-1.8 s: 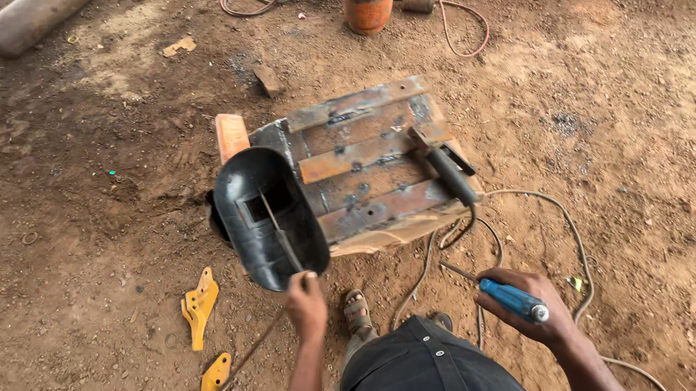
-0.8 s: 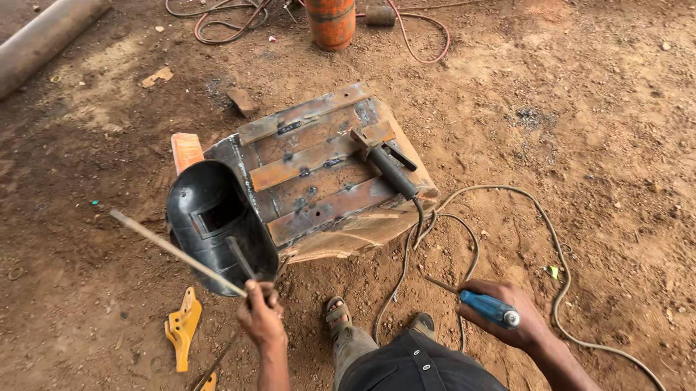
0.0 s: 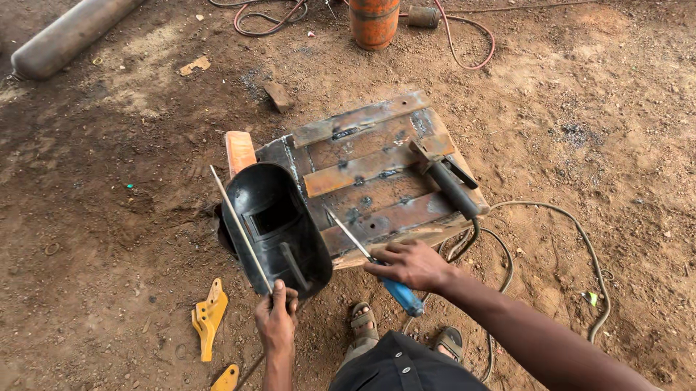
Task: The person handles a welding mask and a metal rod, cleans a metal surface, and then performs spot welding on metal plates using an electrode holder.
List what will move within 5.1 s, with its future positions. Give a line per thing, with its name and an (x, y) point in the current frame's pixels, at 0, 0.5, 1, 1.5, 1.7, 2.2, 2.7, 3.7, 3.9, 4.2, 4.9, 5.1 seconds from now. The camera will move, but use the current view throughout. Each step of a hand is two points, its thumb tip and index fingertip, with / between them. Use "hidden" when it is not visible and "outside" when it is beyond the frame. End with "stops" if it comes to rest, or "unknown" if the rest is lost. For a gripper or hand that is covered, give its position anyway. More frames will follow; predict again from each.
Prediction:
welding electrode rod: (242, 231) (232, 234) (238, 225) (349, 212) (375, 221) (375, 225) (404, 200) (457, 296) (453, 292) (512, 266) (542, 165) (505, 203)
blue-handled screwdriver: (377, 266) (333, 236) (326, 235) stops
left hand: (278, 283)/(294, 297) (256, 291)/(271, 305) (260, 283)/(274, 297) (335, 271)/(342, 275) (373, 271)/(379, 276) (377, 264)/(381, 271) (403, 244)/(400, 242) (461, 300)/(460, 312) (428, 274)/(432, 294) (324, 200)/(325, 199) (333, 224)/(309, 212) (335, 225)/(314, 221)
right hand: (384, 276)/(363, 264) (346, 249)/(327, 238) (334, 232)/(323, 223) (394, 271)/(390, 257) (441, 292)/(437, 279) (545, 376)/(542, 372) (540, 380)/(537, 373) (466, 292)/(469, 267) (453, 281)/(450, 271) (460, 258)/(453, 250) (519, 154)/(508, 157) (432, 197)/(428, 198)

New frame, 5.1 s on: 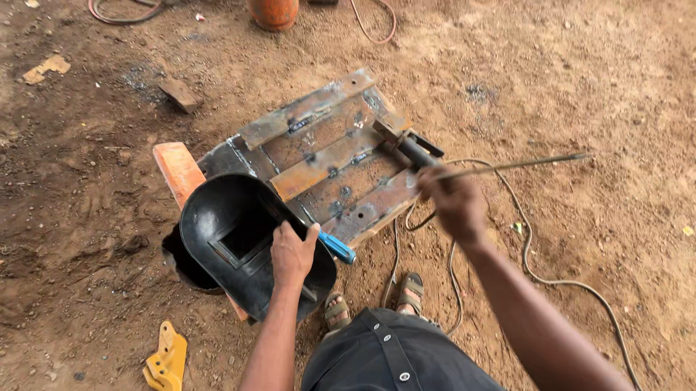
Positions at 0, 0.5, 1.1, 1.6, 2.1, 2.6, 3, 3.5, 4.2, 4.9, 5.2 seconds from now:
welding electrode rod: (498, 167) (426, 197) (421, 185) (418, 177) (421, 175) (421, 175) (424, 173) (425, 173) (434, 192) (426, 191) (428, 202)
left hand: (316, 225)/(288, 226) (319, 232)/(289, 227) (321, 234)/(291, 227) (321, 235)/(290, 227) (323, 236)/(293, 228) (326, 236)/(294, 232) (329, 235)/(299, 236) (329, 235)/(300, 236) (323, 238)/(292, 237) (311, 241)/(286, 240) (309, 250)/(289, 249)
right hand: (427, 174)/(422, 177) (400, 207)/(399, 207) (399, 197)/(399, 202) (396, 194)/(395, 199) (397, 193)/(396, 197) (399, 193)/(400, 200) (401, 190)/(402, 202) (402, 191)/(403, 202) (407, 207)/(404, 204) (404, 212)/(401, 207) (409, 221)/(405, 215)

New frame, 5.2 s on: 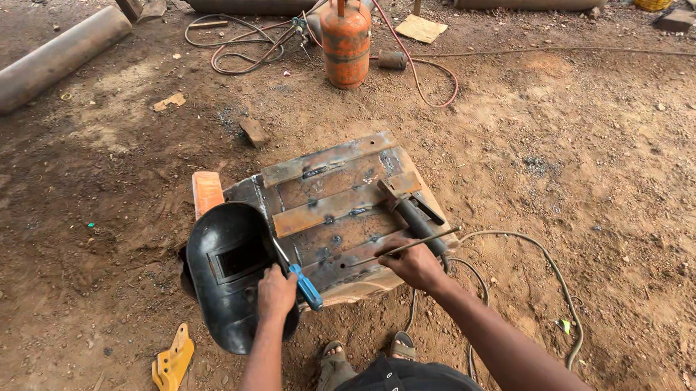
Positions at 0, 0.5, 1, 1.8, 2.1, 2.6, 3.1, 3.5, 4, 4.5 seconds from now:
welding electrode rod: (403, 248) (410, 248) (413, 246) (407, 261) (384, 260) (363, 263) (372, 263) (385, 245) (395, 214) (434, 230)
right hand: (380, 262)/(379, 256) (383, 258)/(380, 252) (384, 257)/(380, 252) (376, 259)/(377, 260) (357, 247)/(358, 237) (344, 246)/(350, 235) (349, 247)/(349, 237) (365, 238)/(362, 230) (367, 213)/(363, 210) (396, 225)/(391, 221)

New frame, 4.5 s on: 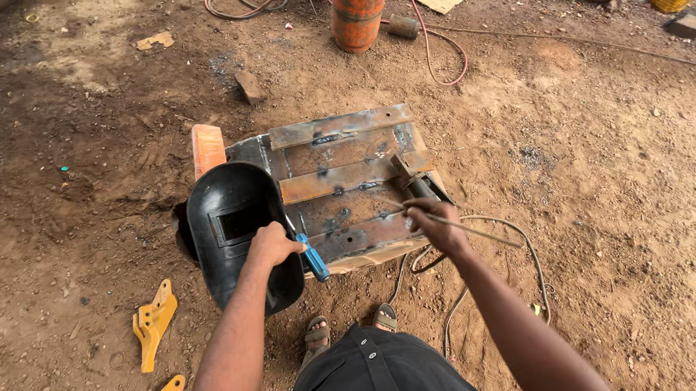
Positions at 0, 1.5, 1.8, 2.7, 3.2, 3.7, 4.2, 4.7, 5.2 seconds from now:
welding electrode rod: (448, 222) (405, 249) (401, 251) (426, 260) (421, 232) (383, 198) (387, 202) (392, 202) (377, 217)
left hand: (303, 249)/(286, 244) (310, 249)/(295, 239) (310, 248)/(295, 239) (309, 242)/(288, 240) (298, 230)/(273, 221) (399, 200)/(392, 170) (409, 187)/(407, 173) (413, 204)/(412, 196) (376, 222)/(373, 219)
right hand: (410, 211)/(404, 208) (380, 234)/(380, 222) (377, 238)/(378, 226) (397, 246)/(395, 241) (394, 233)/(393, 232) (375, 215)/(380, 211) (376, 218)/(376, 214) (375, 216)/(383, 216) (387, 213)/(388, 210)

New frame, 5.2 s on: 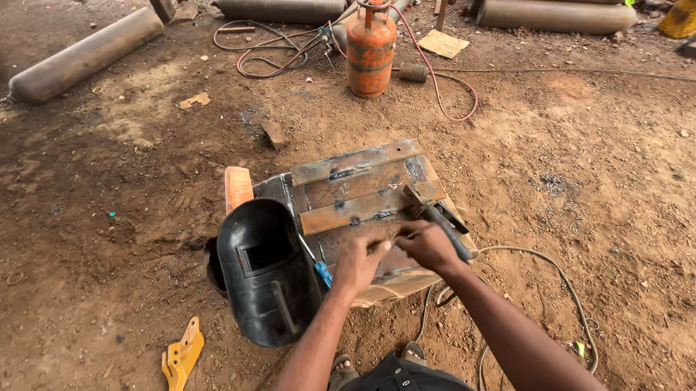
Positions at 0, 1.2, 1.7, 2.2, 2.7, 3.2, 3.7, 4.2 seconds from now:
welding electrode rod: (389, 242) (370, 267) (387, 262) (396, 254) (399, 261) (303, 201) (299, 169) (298, 176)
left hand: (387, 247)/(385, 244) (375, 294)/(389, 284) (401, 287)/(410, 283) (410, 274)/(417, 266) (408, 272)/(414, 259) (360, 194)/(372, 181) (344, 187)/(342, 191) (337, 198)/(335, 201)
right hand: (399, 238)/(399, 235) (436, 384)/(443, 388) outside (467, 386)/(468, 385) (489, 371)/(488, 372) (493, 369)/(491, 370) (491, 379)/(492, 383) (483, 369)/(484, 371)

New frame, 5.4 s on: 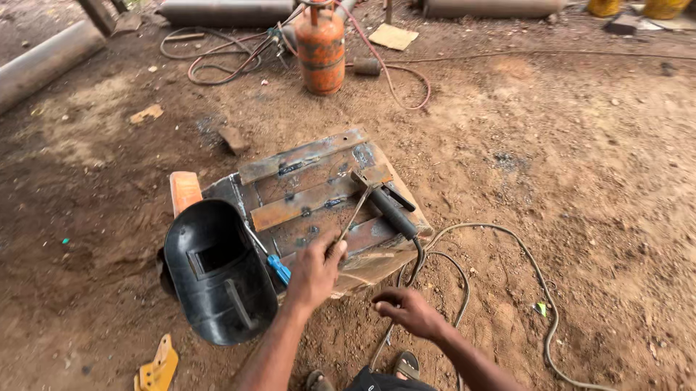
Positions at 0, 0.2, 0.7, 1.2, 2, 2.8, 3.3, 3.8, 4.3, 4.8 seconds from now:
welding electrode rod: (349, 225) (332, 237) (405, 258) (520, 242) hidden (576, 263) (576, 272) (616, 255) (623, 256) (637, 250)
black electrode holder: (384, 204) (384, 204) (375, 193) (360, 206) (392, 217) (415, 301) (429, 315) (440, 294) (437, 292) (438, 288)
left hand: (343, 244)/(346, 241) (330, 249)/(332, 253) (409, 196)/(417, 202) (395, 198)/(350, 208) (411, 213)/(407, 214) (397, 335)/(394, 308) (421, 349)/(423, 315) (441, 321)/(437, 300) (439, 322)/(437, 296) (435, 312)/(434, 291)
right hand: (381, 303)/(377, 299) (380, 289)/(378, 288) (407, 253)/(402, 249) (521, 245)/(513, 247) (554, 212)/(547, 206) (557, 259)/(551, 258) (556, 278)/(547, 281) (597, 265)/(586, 268) (606, 263)/(595, 266) (616, 255)/(606, 257)

